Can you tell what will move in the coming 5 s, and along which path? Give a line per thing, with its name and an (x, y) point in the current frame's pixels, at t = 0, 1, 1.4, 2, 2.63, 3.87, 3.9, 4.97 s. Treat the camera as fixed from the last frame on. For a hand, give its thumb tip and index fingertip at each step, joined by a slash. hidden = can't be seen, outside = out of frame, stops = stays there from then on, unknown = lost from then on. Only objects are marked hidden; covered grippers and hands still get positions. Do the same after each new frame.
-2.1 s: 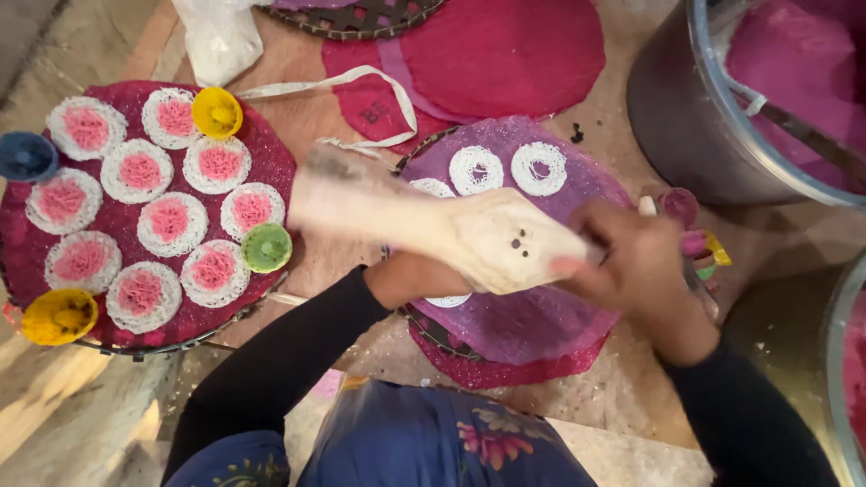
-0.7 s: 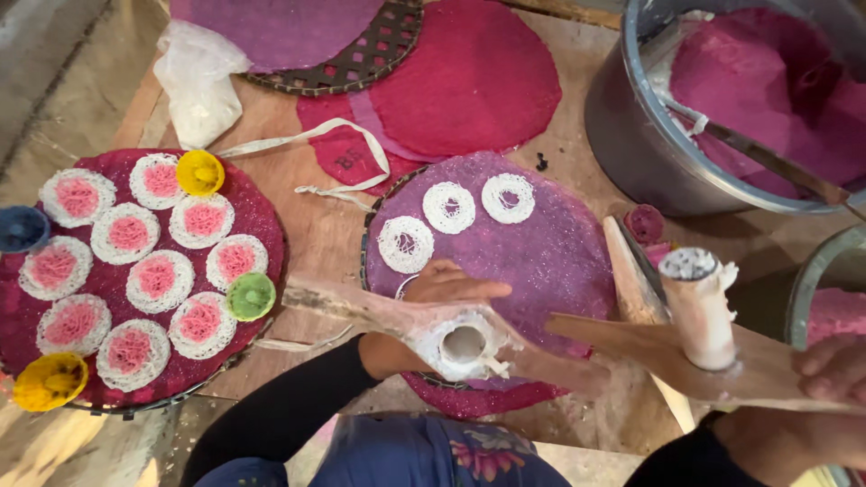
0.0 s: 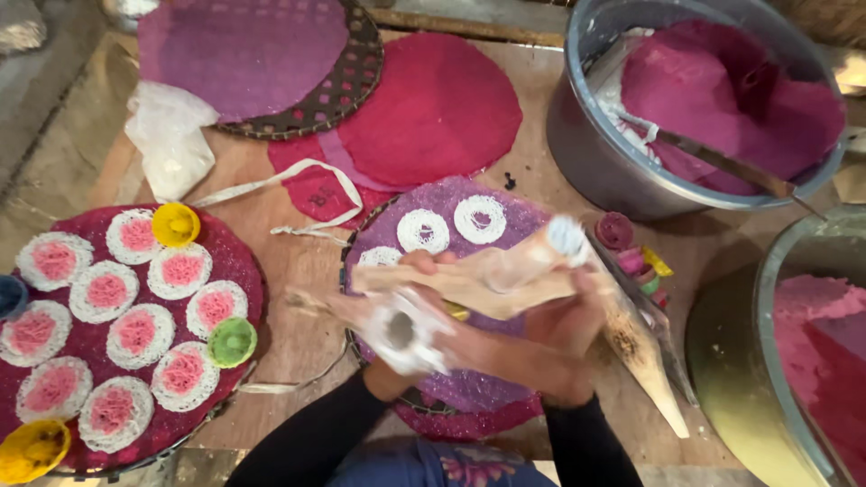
wooden dough press with hole: (403, 331) (360, 319) (365, 328) (358, 318) (349, 318) (394, 294) (393, 291) (421, 305)
wooden press plunger: (494, 280) (445, 285) (449, 289) (447, 285) (442, 284) (389, 209) (386, 207) (418, 212)
thin wooden scraping stick: (786, 192) (786, 192) (786, 192) (786, 192) (786, 192) hidden hidden (488, 350)
left hand: (419, 320)/(437, 280) (383, 309)/(389, 284) (393, 302)/(394, 277) (376, 310)/(390, 293) (371, 313)/(381, 291) (431, 303)/(430, 277) (429, 297)/(428, 272) (431, 265)/(442, 277)
right hand: (584, 279)/(566, 275) (559, 311)/(540, 293) (556, 312)/(536, 287) (550, 320)/(528, 306) (557, 310)/(547, 290) unknown

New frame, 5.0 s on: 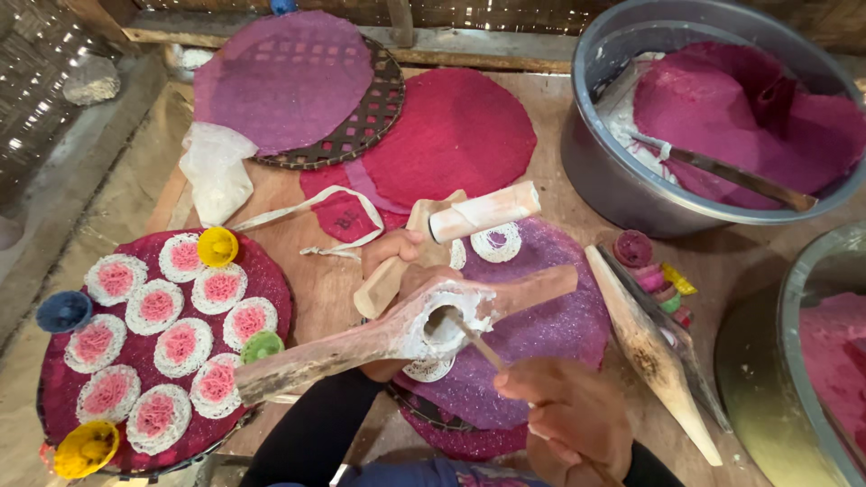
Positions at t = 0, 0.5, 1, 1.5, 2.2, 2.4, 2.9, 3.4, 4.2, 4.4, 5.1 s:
thin wooden scraping stick: (503, 368) (510, 380) (508, 379) (509, 378) (504, 385) (524, 397) (516, 374) stops
left hand: (446, 285)/(457, 297) (455, 296)/(459, 294) (465, 308)/(459, 294) (469, 305)/(459, 280) (468, 310)/(466, 284) (469, 325)/(475, 303) (463, 316)/(466, 293) (457, 311)/(461, 292) (453, 300)/(456, 281) (456, 302)/(460, 281) (461, 329)/(462, 292)
right hand: (540, 419)/(543, 418) (545, 418)/(548, 416) (551, 424)/(548, 412) (548, 424)/(551, 418) (527, 431)/(545, 431) (546, 439)/(566, 443) (559, 433)/(557, 415) (562, 436)/(560, 416) (566, 430)/(554, 410) (566, 424)/(562, 410) (561, 447)/(560, 421)

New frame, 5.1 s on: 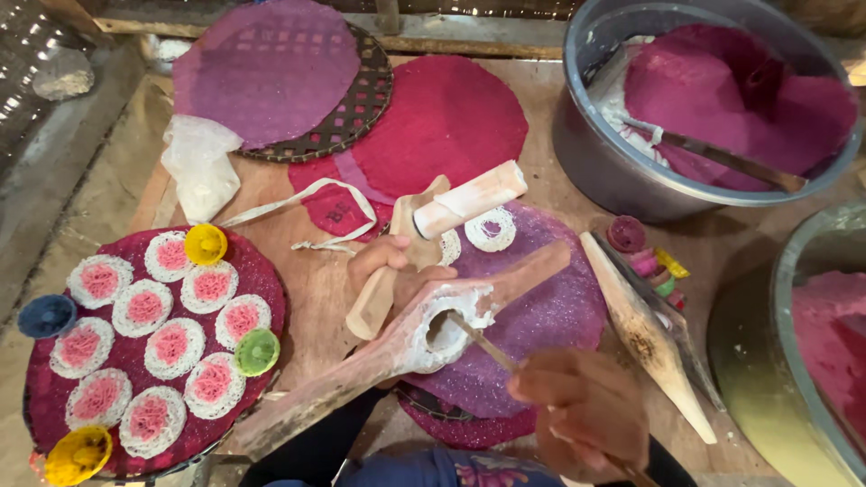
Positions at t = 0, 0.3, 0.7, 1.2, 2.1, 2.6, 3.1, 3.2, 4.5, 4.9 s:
wooden press plunger: (417, 231) (421, 233) (429, 232) (427, 230) (440, 240) (441, 245) stops
thin wooden scraping stick: (520, 371) (516, 374) (514, 375) (504, 374) (498, 382) (489, 385) (500, 376) (500, 375) stops
left hand: (458, 324)/(459, 287) (456, 325)/(457, 286) (459, 331)/(458, 289) (449, 328)/(446, 281) (448, 336)/(442, 290) (459, 323)/(449, 289) (457, 311)/(449, 287) (458, 307)/(444, 280) (454, 305)/(431, 274) (458, 313)/(449, 289)
right hand: (563, 441)/(561, 414) (568, 444)/(553, 418) (542, 424)/(556, 419) (521, 415)/(550, 429) (537, 436)/(541, 427) (516, 438)/(530, 422) (518, 419)/(533, 406) (522, 423)/(533, 404) (514, 399)/(533, 402) (523, 398)/(535, 397)

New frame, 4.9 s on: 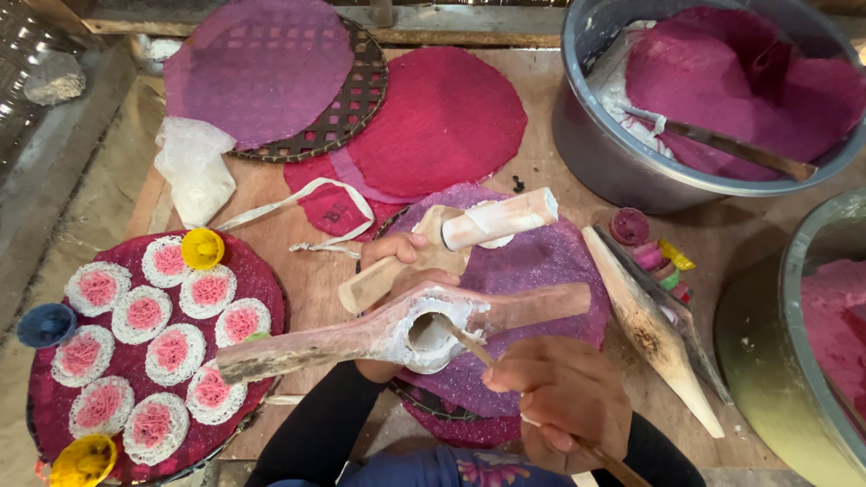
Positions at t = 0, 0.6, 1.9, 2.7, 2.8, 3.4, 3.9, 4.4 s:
thin wooden scraping stick: (499, 369) (497, 372) (492, 370) (496, 369) (496, 368) (497, 367) (503, 359) (504, 349)
left hand: (456, 310)/(446, 286) (452, 305)/(436, 280) (450, 309)/(451, 290) (441, 300)/(426, 269) (439, 299)/(420, 266) (426, 290)/(404, 250) (438, 291)/(417, 256) (440, 284)/(413, 248)
right hand: (521, 400)/(535, 398) (509, 415)/(536, 408) (510, 403)/(531, 404) (521, 402)/(533, 402) (523, 409)/(531, 397) (526, 412)/(531, 398) (538, 413)/(535, 390) (540, 400)/(534, 380)

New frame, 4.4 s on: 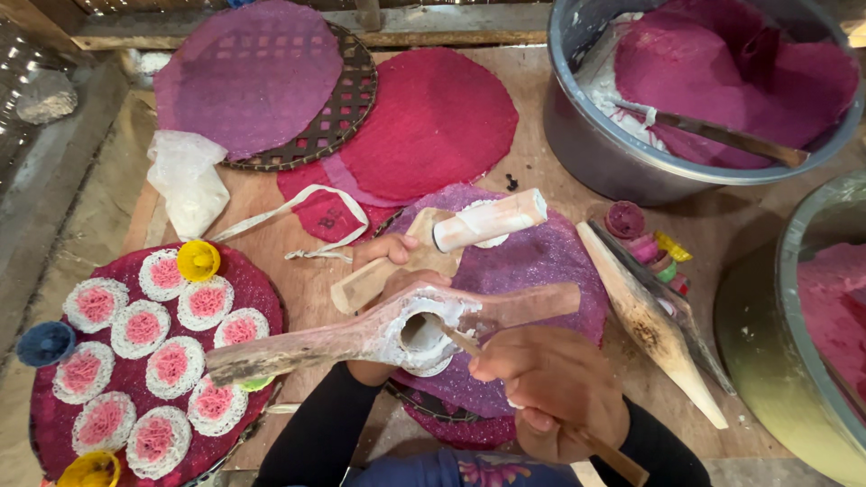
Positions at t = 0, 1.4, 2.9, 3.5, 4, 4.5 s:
thin wooden scraping stick: (490, 361) (488, 366) (487, 369) (482, 372) (494, 377) (490, 381)
left hand: (431, 293)/(403, 257) (437, 311)/(417, 283) (428, 301)/(406, 263) (449, 329)/(446, 312) (446, 333)/(437, 305) (443, 333)/(437, 308)
right hand: (525, 413)/(522, 390) (525, 415)/(522, 397) (518, 417)/(519, 397) (523, 427)/(519, 402) (535, 437)/(540, 419) (533, 444)/(527, 412)

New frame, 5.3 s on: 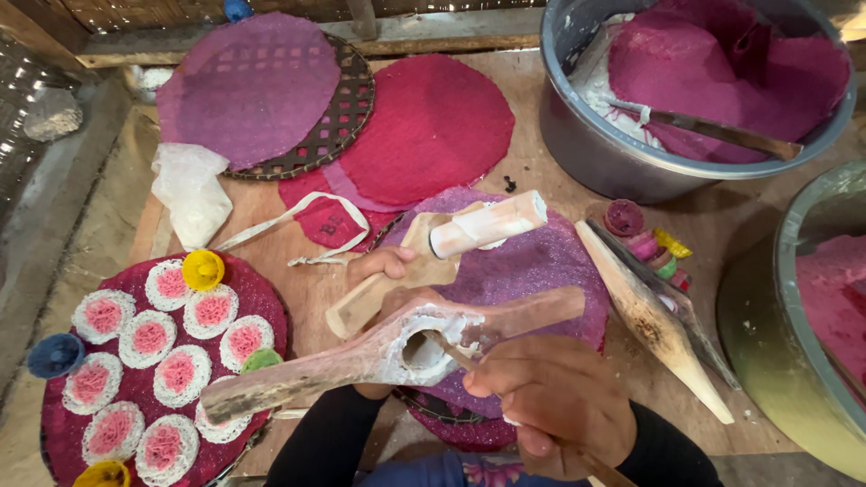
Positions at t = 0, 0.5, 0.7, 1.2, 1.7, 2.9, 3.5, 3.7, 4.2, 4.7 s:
wooden dough press with hole: (415, 346) (422, 344) (421, 343) (431, 347) (435, 342) stops
thin wooden scraping stick: (482, 373) (475, 367) (501, 374) (499, 382) (493, 379) (502, 369) stops
left hand: (447, 336)/(436, 309) (446, 334)/(442, 318) (451, 333)/(439, 309) (456, 328)/(442, 304) (458, 321)/(443, 295) (457, 321)/(439, 290) (456, 322)/(436, 290) (456, 323)/(435, 290) (463, 319)/(440, 284) (462, 315)/(434, 281)
right hand: (527, 433)/(521, 400) (499, 400)/(508, 387) (528, 391)/(533, 379) (532, 427)/(552, 420) (531, 423)/(540, 418) (533, 408)/(548, 403) (534, 407)/(545, 399) (536, 412)/(542, 400) (539, 414)/(544, 405) (543, 414)/(550, 405)

